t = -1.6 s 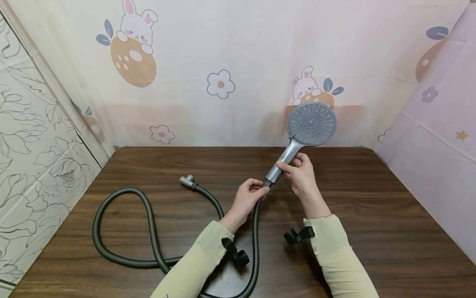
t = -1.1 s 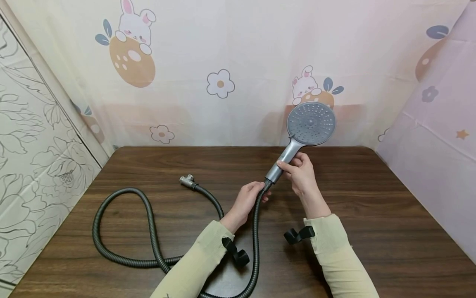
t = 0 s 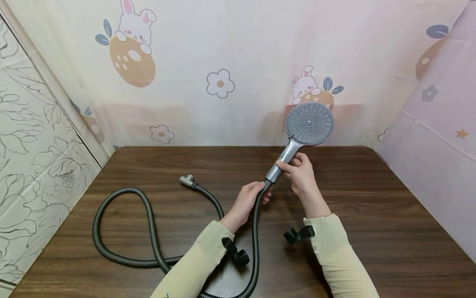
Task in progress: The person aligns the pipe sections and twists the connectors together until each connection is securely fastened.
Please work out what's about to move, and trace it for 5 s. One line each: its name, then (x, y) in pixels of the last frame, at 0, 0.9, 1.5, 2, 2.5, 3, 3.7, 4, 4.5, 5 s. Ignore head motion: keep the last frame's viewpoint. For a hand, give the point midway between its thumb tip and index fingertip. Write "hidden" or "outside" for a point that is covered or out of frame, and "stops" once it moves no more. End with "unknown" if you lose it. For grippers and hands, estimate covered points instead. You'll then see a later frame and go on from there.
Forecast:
silver shower head: (301, 136) (300, 136) (299, 137) (294, 143) (292, 151) (292, 158) (289, 161) (287, 163) (284, 167) (282, 169)
dark gray flexible shower hose: (255, 245) (256, 245) (256, 246) (260, 249) (262, 254) (264, 259) (265, 261) (266, 262) stops
left hand: (275, 187) (277, 187) (276, 190) (280, 195) (281, 203) (283, 209) (282, 211) (283, 212) (283, 214) (284, 217)
right hand: (291, 158) (291, 158) (290, 160) (291, 164) (291, 172) (291, 177) (290, 180) (289, 182) (288, 185) (288, 187)

